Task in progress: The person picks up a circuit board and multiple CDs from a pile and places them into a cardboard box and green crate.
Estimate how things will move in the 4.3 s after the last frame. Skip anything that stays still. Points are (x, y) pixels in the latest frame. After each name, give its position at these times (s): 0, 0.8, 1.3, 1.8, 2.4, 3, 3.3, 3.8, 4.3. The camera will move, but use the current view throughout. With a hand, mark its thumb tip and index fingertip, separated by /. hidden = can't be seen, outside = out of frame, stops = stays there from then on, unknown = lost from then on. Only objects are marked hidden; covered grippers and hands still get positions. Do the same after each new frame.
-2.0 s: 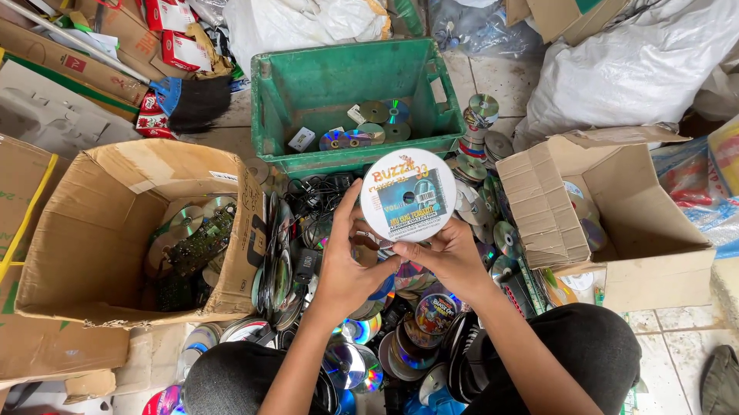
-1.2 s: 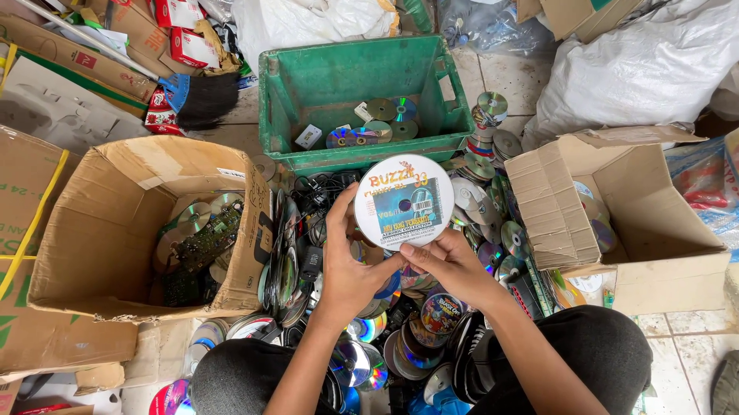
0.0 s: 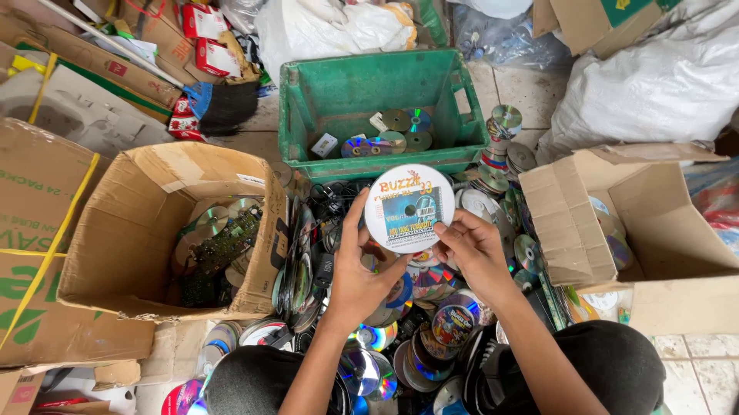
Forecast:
white BUZZ label CD: (410, 209) (285, 212) (247, 234) (220, 267) stops
left hand: (411, 255)/(363, 192) (222, 258)/(169, 209) (184, 267)/(123, 231) (176, 248)/(180, 238) (343, 206)/(350, 197) (469, 242)/(474, 236) (439, 243)/(448, 233) (372, 252)/(377, 246) (369, 256)/(372, 251)
right hand: (435, 225)/(429, 225) (257, 221)/(259, 180) (221, 232)/(217, 208) (220, 223)/(214, 221) (367, 207)/(362, 202) (503, 241)/(496, 235) (484, 245)/(475, 240) (413, 246)/(408, 241) (391, 243)/(385, 238)

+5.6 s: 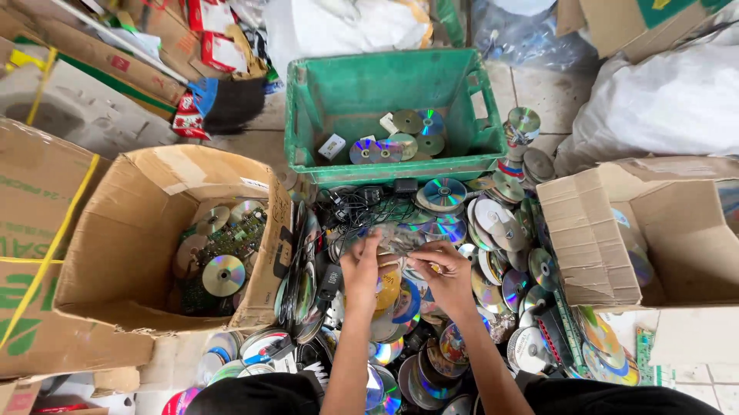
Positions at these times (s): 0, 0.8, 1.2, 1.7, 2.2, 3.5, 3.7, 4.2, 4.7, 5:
colorful photo label CD: (396, 240) (426, 289) (446, 291) (464, 298) (448, 268) (438, 289) (432, 288) (450, 302) (448, 289) (448, 285)
left hand: (375, 229)/(383, 239) (446, 338)/(389, 257) (473, 373)/(406, 270) (485, 400)/(421, 244) (486, 356)/(402, 241) (456, 377)/(375, 266) (457, 378)/(372, 262) (450, 379)/(438, 265) (396, 279)/(461, 322) (389, 276)/(448, 287)
right hand: (410, 257)/(409, 252) (478, 308)/(484, 289) (503, 302)/(511, 278) (540, 293)/(542, 274) (502, 332)/(532, 264) (486, 358)/(519, 269) (488, 357)/(518, 270) (515, 305)/(519, 259) (498, 300)/(515, 247) (498, 303)/(503, 267)

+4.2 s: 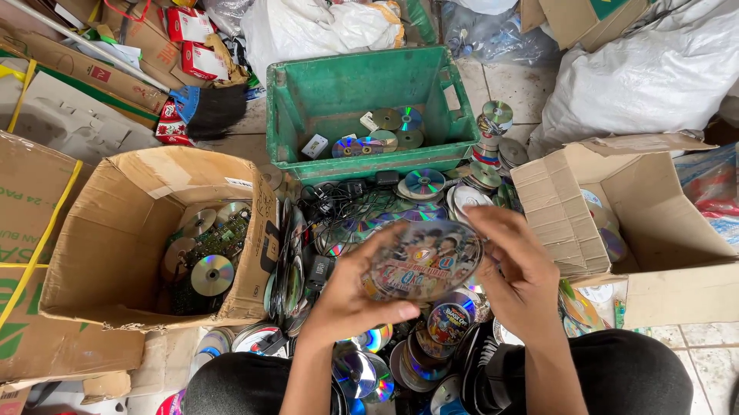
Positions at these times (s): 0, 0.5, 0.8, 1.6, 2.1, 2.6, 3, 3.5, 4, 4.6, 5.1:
colorful photo label CD: (424, 262) (424, 255) (424, 251) (401, 226) (316, 235) (236, 263) (201, 296) stops
left hand: (419, 313)/(406, 221) (370, 235)/(434, 277) (363, 234)/(421, 248) (375, 242)/(367, 216) (295, 255)/(280, 243) (221, 267)/(217, 275) (220, 263)/(228, 262) (288, 234)/(298, 235) (441, 242)/(443, 242) (443, 251)/(444, 250) (385, 279)/(386, 276)
right hand: (476, 250)/(476, 208) (463, 251)/(475, 202) (463, 253)/(466, 221) (455, 235)/(443, 209) (332, 239)/(331, 212) (268, 252)/(264, 245) (257, 249)/(252, 246) (311, 239)/(309, 235) (445, 238)/(441, 235) (455, 244)/(452, 240) (422, 267)/(419, 262)

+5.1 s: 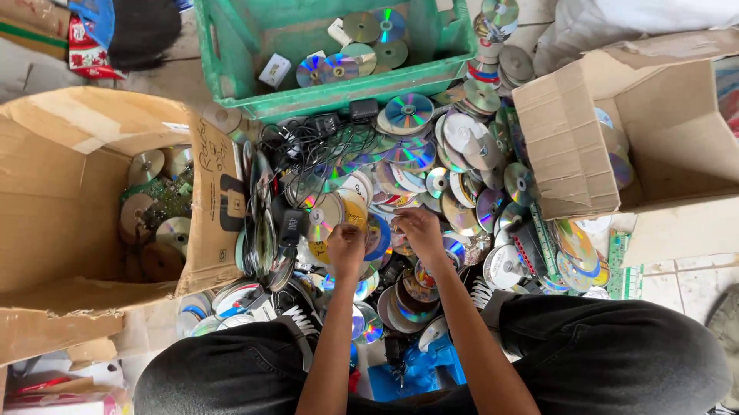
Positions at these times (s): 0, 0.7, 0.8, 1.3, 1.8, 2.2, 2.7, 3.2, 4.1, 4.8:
blue Intel CD: (376, 239) (379, 240) (390, 237) (402, 204) (400, 247) (385, 249) (382, 240) (390, 247) (378, 239) (359, 141)
left hand: (358, 232)/(359, 228) (362, 242)/(363, 238) (362, 238)/(365, 233) (383, 206)/(376, 195) (372, 250)/(359, 216) (360, 247)/(352, 216) (364, 244)/(351, 214) (382, 257)/(353, 232) (382, 251)/(353, 223) (362, 152)/(329, 123)
right hand: (396, 219)/(394, 213) (392, 228)/(391, 226) (406, 224)/(405, 221) (447, 178)/(434, 172) (483, 200)/(466, 182) (459, 220)/(447, 202) (447, 239)/(439, 199) (443, 242)/(437, 209) (433, 242)/(424, 205) (387, 160)/(386, 128)

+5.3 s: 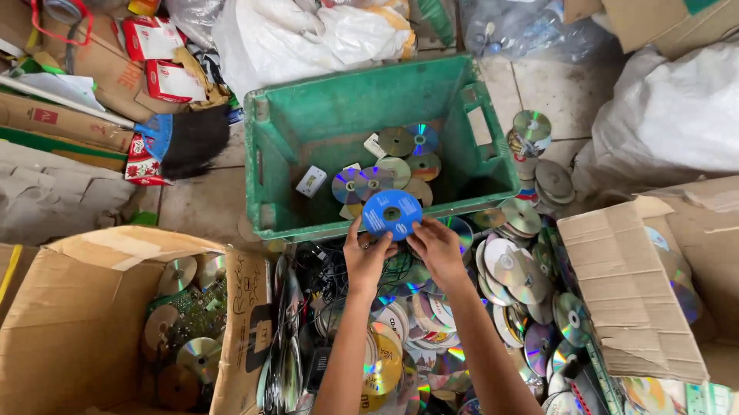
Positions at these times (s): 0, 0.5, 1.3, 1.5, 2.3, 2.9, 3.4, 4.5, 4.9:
yellow handwritten CD: hidden hidden hidden hidden (379, 350) (379, 350) (381, 343) (419, 361) outside
left hand: (388, 234)/(359, 217) (380, 228)/(380, 220) outside/(402, 413) outside (389, 410)/(389, 393) (380, 350)/(375, 335) (385, 348)/(379, 330) (419, 369)/(378, 315) outside/(386, 356)
right hand: (414, 224)/(413, 218) (419, 217)/(412, 214) outside outside outside (398, 343)/(394, 332) (396, 345)/(394, 335) (464, 354)/(458, 333) outside/(472, 385)

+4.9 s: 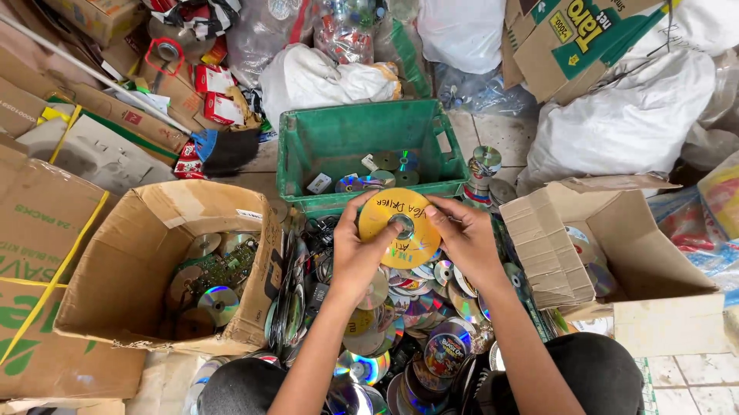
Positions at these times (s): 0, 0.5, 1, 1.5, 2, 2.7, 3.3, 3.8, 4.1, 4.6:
yellow handwritten CD: (400, 227) (400, 243) (401, 245) (401, 246) (394, 229) (382, 189) (357, 176) stops
left hand: (397, 225)/(379, 194) (395, 242)/(366, 219) (401, 249)/(381, 212) (398, 248)/(382, 212) (394, 230)/(373, 200) (377, 189)/(365, 184) (376, 182)/(378, 185) (379, 246)/(381, 244) (384, 294)/(384, 289) (375, 305)/(374, 297)
right hand: (427, 210)/(422, 200) (425, 248)/(422, 233) (427, 238)/(422, 234) (428, 235)/(420, 232) (422, 216)/(414, 220) (407, 188)/(398, 196) (401, 200)/(393, 205) (403, 243)/(402, 257) (415, 276)/(418, 292) (419, 291)/(416, 298)

